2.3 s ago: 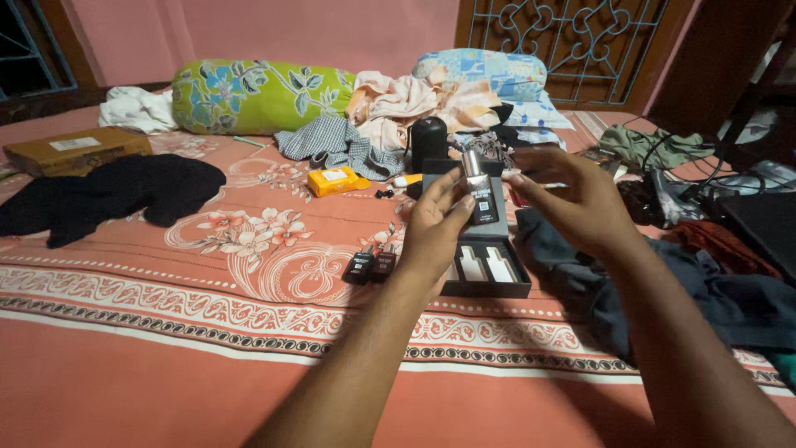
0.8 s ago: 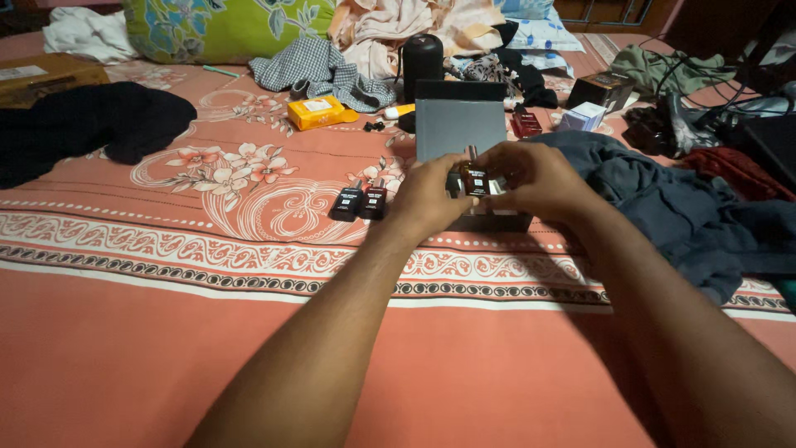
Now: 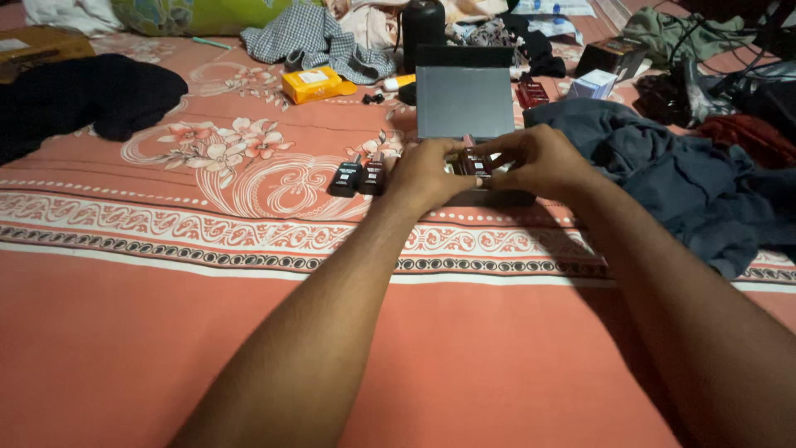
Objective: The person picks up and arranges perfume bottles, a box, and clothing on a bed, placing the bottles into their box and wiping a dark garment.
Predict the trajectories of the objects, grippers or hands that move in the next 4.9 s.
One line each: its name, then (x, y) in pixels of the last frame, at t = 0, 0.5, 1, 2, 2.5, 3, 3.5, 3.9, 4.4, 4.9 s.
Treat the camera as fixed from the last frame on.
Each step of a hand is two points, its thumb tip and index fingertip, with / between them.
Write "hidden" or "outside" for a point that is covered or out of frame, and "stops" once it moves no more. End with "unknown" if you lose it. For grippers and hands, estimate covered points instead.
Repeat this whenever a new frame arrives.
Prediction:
amber brown perfume bottle: (476, 167) (480, 155) (503, 72) (465, 59) (500, 13) (469, 47) (461, 63) (462, 72) (461, 76) (471, 93)
black perfume gift box: (465, 134) (471, 140) (475, 56) (489, 35) (491, 24) outside outside outside outside outside
left hand: (479, 185)/(470, 150) (432, 176)/(424, 168) (413, 103)/(414, 106) (397, 42)/(396, 8) (428, 78)/outside (401, 70)/outside (402, 63)/outside (405, 66)/outside (399, 70)/outside (411, 79)/outside
right hand: (497, 184)/(481, 152) (497, 182)/(481, 147) (505, 120)/(516, 48) (476, 102)/(498, 22) (518, 57)/outside (480, 103)/(481, 32) (477, 124)/(464, 66) (478, 133)/(464, 78) (481, 98)/(479, 52) (484, 101)/(535, 68)

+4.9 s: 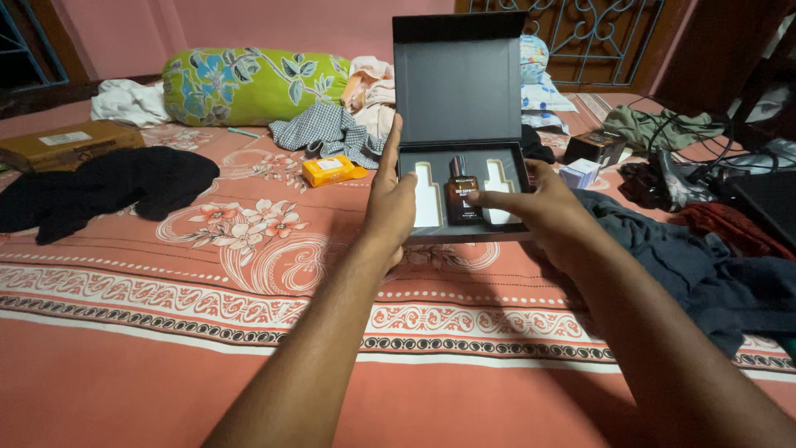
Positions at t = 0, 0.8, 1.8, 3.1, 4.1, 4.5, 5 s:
amber brown perfume bottle: (463, 197) (474, 247) (464, 268) (464, 268) (464, 268) (470, 266) (453, 233)
dark red perfume bottle: hidden (380, 252) (380, 257) (476, 157) (478, 174) (475, 182) (478, 184)
black perfume gift box: (460, 137) (469, 210) (462, 243) (462, 243) (467, 237) (469, 236) (454, 192)
left hand: (413, 182)/(397, 116) (447, 218)/(418, 187) (373, 282)/(380, 241) (473, 180)/(467, 133) (431, 259)/(424, 248) (424, 260)/(416, 253) (407, 213)/(402, 217)
right hand: (475, 201)/(518, 171) (482, 221)/(514, 239) (472, 219)/(492, 206) (484, 182)/(486, 139) (480, 210)/(488, 150) (478, 218)/(483, 157) (485, 221)/(486, 164)

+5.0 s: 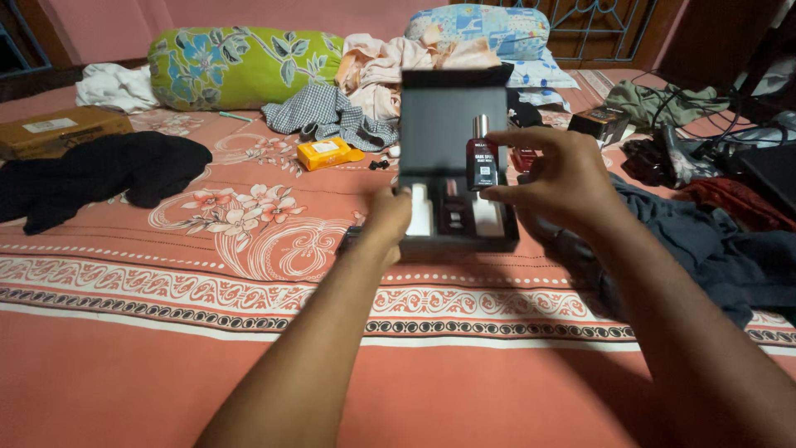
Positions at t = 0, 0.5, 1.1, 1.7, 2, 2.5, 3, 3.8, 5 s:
amber brown perfume bottle: (455, 213) (444, 184) (444, 181) (444, 177) (450, 182) (455, 183) (460, 202) (463, 238) (463, 238)
dark red perfume bottle: (483, 161) (480, 173) (478, 180) (481, 176) (486, 182) (492, 183) (494, 203) (493, 240) (493, 240)
teal perfume bottle: (350, 239) (350, 239) (350, 239) (350, 239) (350, 239) (350, 239) (350, 239) (350, 239) (426, 187)
black perfume gift box: (455, 171) (442, 131) (443, 127) (443, 123) (450, 127) (455, 130) (461, 157) (466, 206) (466, 216)
left hand: (407, 193)/(402, 198) (395, 163)/(402, 165) (393, 155)/(393, 149) (392, 156)/(392, 150) (399, 155)/(399, 148) (402, 160)/(406, 155) (415, 170)/(421, 188) (434, 196)/(439, 206) (438, 193)/(417, 197)
right hand: (490, 198)/(491, 139) (489, 208)/(489, 146) (493, 214)/(491, 157) (501, 162)/(518, 120) (493, 166)/(500, 168) (503, 162)/(505, 174) (511, 171)/(515, 191) (506, 211)/(505, 226) (461, 207)/(461, 189)

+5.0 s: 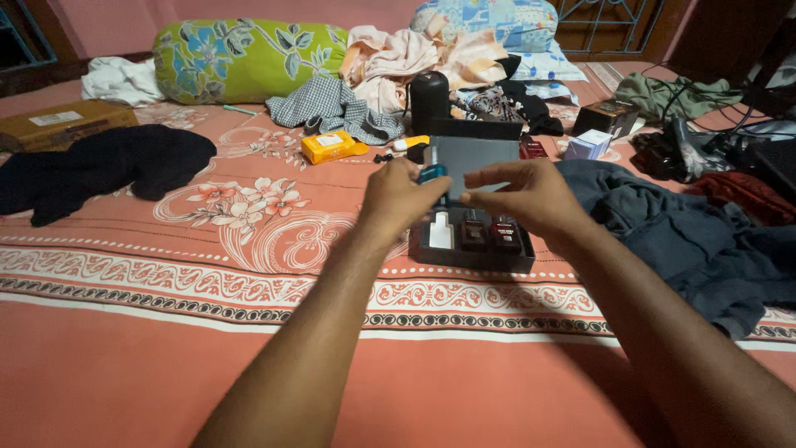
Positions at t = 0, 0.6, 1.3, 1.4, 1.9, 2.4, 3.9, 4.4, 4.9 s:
teal perfume bottle: (433, 179) (463, 151) (464, 158) (465, 159) (462, 168) (452, 166) (413, 112) (433, 134) (451, 153)
dark grey-blue garment: (672, 236) (672, 236) (672, 236) (672, 236) (672, 236) (672, 236) (491, 229) (492, 235) (494, 223)
left hand: (445, 186)/(423, 190) (486, 167)/(446, 149) (463, 195)/(456, 134) (463, 197)/(456, 135) (458, 203)/(456, 145) (450, 172)/(452, 157) (406, 113)/(426, 110) (433, 144)/(454, 128) (451, 145)/(459, 126)
right hand: (468, 200)/(468, 182) (466, 190)/(473, 133) (465, 196)/(473, 137) (467, 196)/(474, 138) (464, 202)/(469, 149) (471, 202)/(477, 142) (476, 180)/(471, 144) (456, 183)/(448, 116) (502, 152)/(491, 125)

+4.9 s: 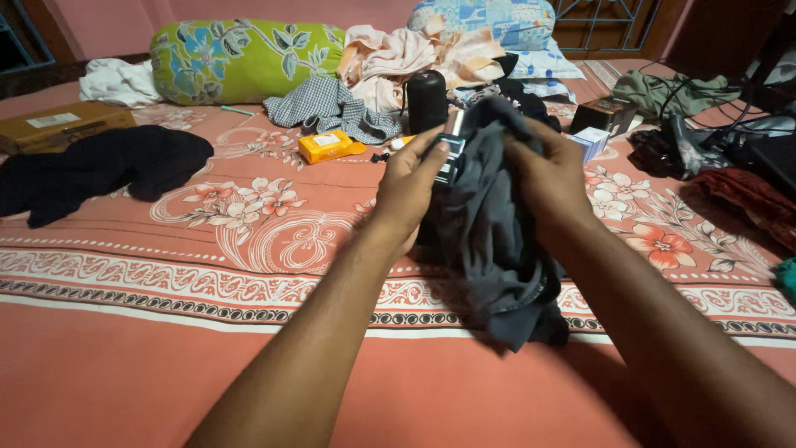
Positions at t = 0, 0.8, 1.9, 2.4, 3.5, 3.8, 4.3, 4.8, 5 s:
teal perfume bottle: (448, 154) (443, 166) hidden (430, 166) (454, 162) (457, 163) (457, 175) stops
dark grey-blue garment: (491, 224) (504, 214) (487, 238) (601, 171) (635, 221) stops
left hand: (448, 146)/(455, 127) (430, 141)/(454, 132) (386, 121)/(446, 122) (388, 126)/(441, 134) (451, 150)/(445, 135) (454, 153)/(443, 138) (453, 163)/(446, 151) (425, 222)/(408, 207) (421, 229)/(413, 222)
right hand: (499, 153)/(488, 126) (523, 141)/(516, 123) (468, 190)/(445, 143) (671, 100)/(672, 34) (450, 204)/(448, 133) (456, 201)/(452, 139) (457, 207)/(458, 149) (461, 212)/(465, 160) (460, 212)/(463, 161)

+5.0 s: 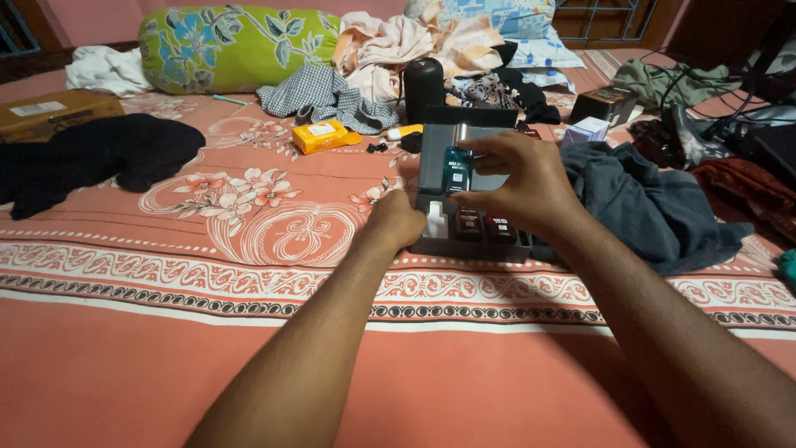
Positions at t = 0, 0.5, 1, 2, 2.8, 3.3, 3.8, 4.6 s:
amber brown perfume bottle: (468, 223) (466, 224) (465, 221) hidden hidden (478, 209) (468, 185) (471, 186)
dark red perfume bottle: (500, 229) (499, 229) (499, 227) hidden hidden (518, 220) (508, 185) (511, 190)
teal perfume bottle: (458, 167) (455, 170) (456, 166) hidden (441, 197) (441, 203) (429, 186) (433, 189)
black perfume gift box: (469, 195) (465, 192) (467, 167) (496, 149) (497, 154) (500, 157) (473, 128) (474, 130)
left hand: (418, 219)/(410, 213) (419, 195)/(420, 185) (422, 186)/(422, 174) (408, 124)/(427, 121) (436, 151)/(438, 157) (449, 163)/(449, 165) (429, 147)/(431, 150) (445, 156)/(434, 152)
right hand: (458, 202)/(461, 148) (455, 206)/(459, 152) (457, 201)/(466, 147) (443, 199)/(453, 160) (446, 221)/(449, 170) (486, 132)/(504, 90) (530, 110)/(580, 83) (492, 149)/(504, 145)

